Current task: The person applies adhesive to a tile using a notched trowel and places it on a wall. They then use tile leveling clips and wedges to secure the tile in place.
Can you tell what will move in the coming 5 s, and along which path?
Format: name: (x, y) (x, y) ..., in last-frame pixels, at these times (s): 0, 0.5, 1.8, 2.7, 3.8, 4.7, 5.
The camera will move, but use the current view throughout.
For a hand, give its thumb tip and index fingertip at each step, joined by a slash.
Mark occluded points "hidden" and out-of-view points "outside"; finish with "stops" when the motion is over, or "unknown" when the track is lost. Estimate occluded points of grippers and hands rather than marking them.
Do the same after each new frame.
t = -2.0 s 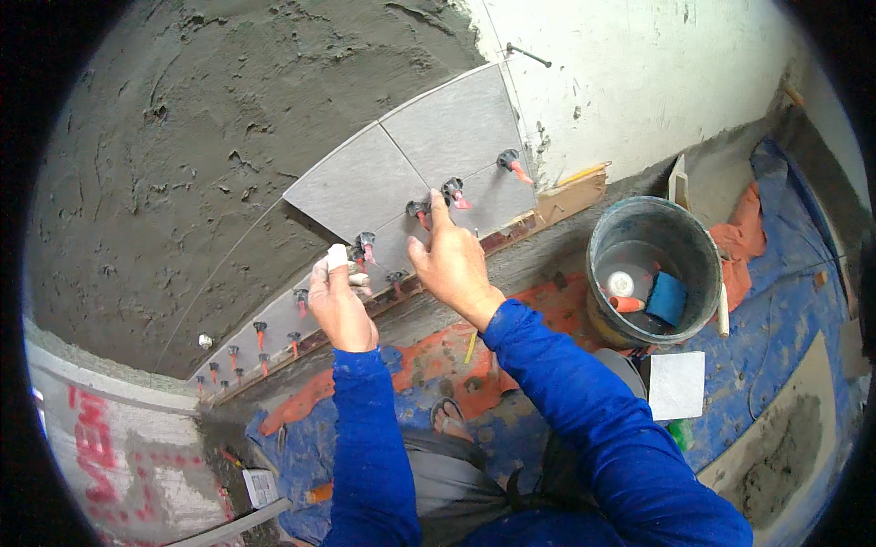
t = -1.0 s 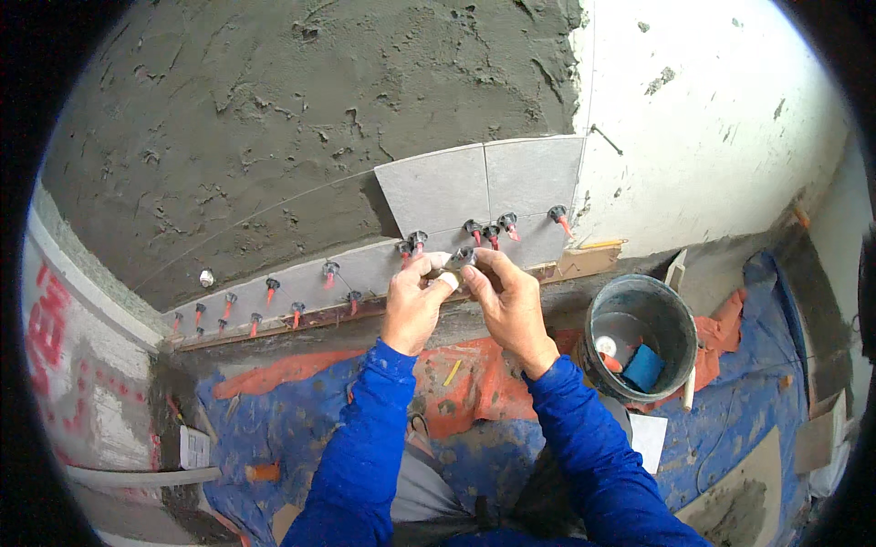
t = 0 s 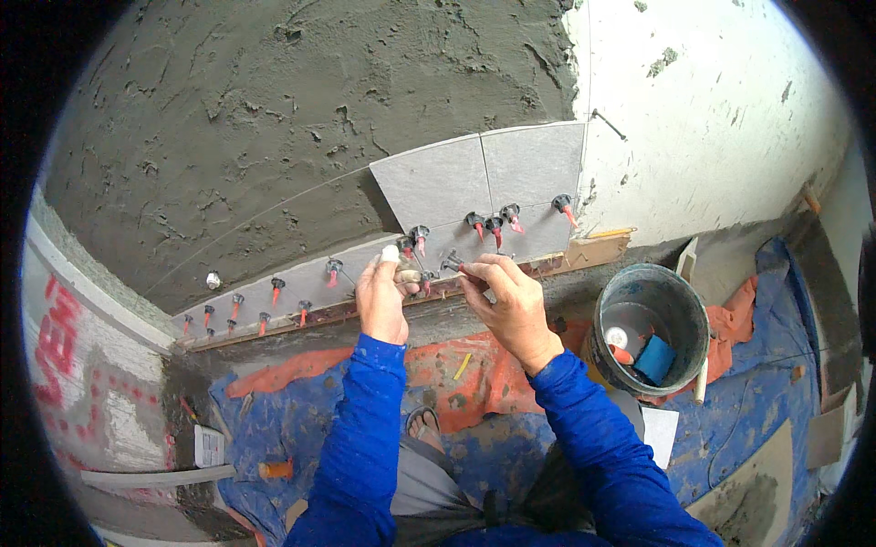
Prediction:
black and red tile leveling clip: (454, 264) (457, 277) (462, 270) (457, 268) (489, 171) (484, 164) (488, 163)
left hand: (390, 249)/(406, 251) (444, 264)/(455, 261) (447, 277)/(449, 254) (438, 263)/(440, 250) (385, 244)/(394, 242) stops
right hand: (462, 282)/(466, 267) (463, 284)/(469, 273) (474, 271)/(483, 289) (470, 280)/(470, 287) (495, 187)/(506, 200) (488, 170)/(496, 180) (489, 177)/(500, 172)

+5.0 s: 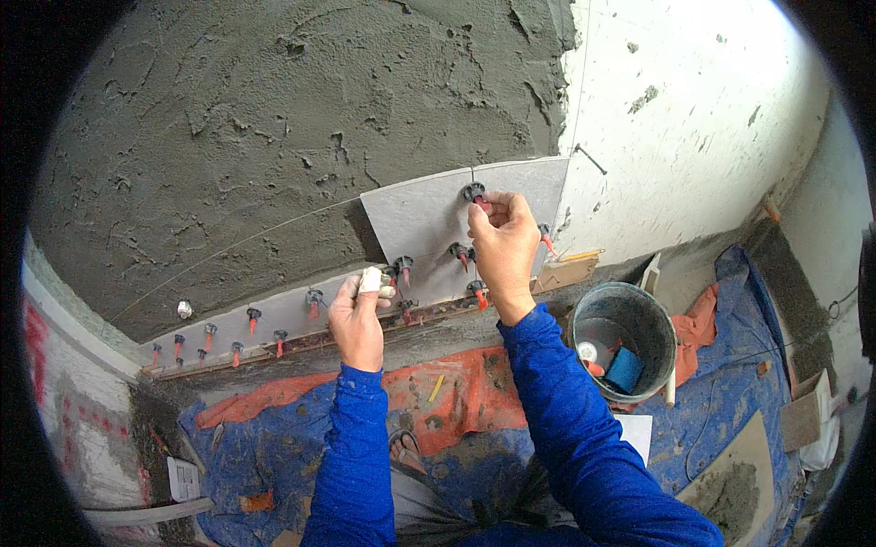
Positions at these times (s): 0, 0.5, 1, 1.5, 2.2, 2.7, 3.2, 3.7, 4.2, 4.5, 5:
thin yellow spacer strip: (437, 388) (437, 388) (437, 388) (437, 388) (399, 376) (491, 235) (482, 238) stops
left hand: (369, 276)/(378, 273) (353, 280)/(361, 274) (340, 294)/(346, 281) (333, 339)/(331, 332) (360, 323)/(363, 320) (389, 266)/(394, 267) (385, 275)/(389, 274) (378, 276)/(384, 276) (376, 277)/(382, 277) (377, 261)/(368, 259) (443, 238)/(401, 219)
right hand: (475, 208)/(484, 203) (507, 275)/(508, 277) (460, 452)/(462, 445) (421, 414)/(431, 406) (408, 395)/(410, 383) (504, 244)/(507, 234) (488, 249)/(493, 245) (486, 248)/(493, 245) (482, 247)/(489, 254) (483, 246)/(489, 248) (487, 248)/(491, 244)

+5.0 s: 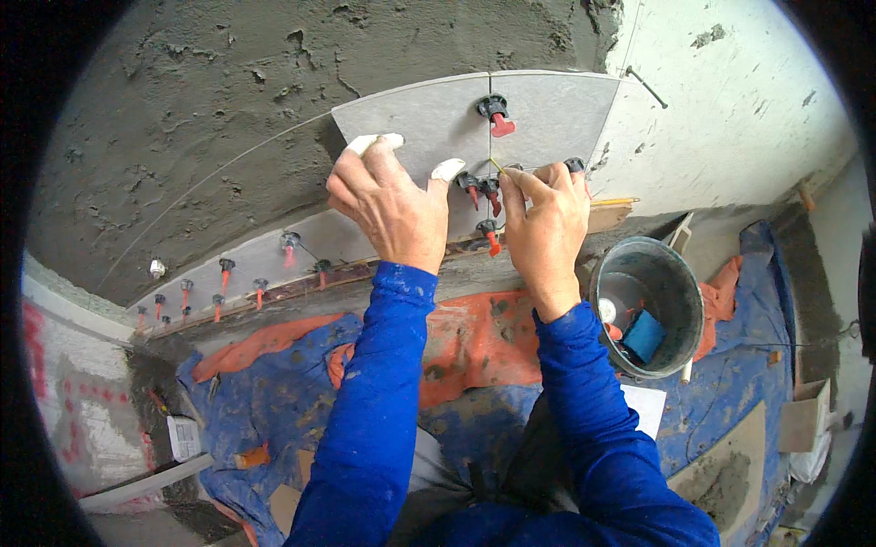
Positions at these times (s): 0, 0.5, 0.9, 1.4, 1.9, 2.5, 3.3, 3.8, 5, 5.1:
left hand: (448, 166)/(392, 141) (431, 158)/(371, 133) (424, 160)/(361, 131) (429, 159)/(364, 131) (406, 155)/(331, 139) (401, 155)/(336, 143) (374, 150)/(335, 134) (430, 133)/(447, 133) (442, 117)/(475, 127) (447, 114)/(473, 119)
right hand: (504, 182)/(510, 177) (505, 182)/(507, 179) (500, 181)/(502, 174) (491, 181)/(497, 188) (491, 180)/(496, 175) (489, 182)/(499, 176) (493, 118)/(478, 150) (487, 113)/(471, 138) (473, 120)/(473, 146) (474, 120)/(473, 143)

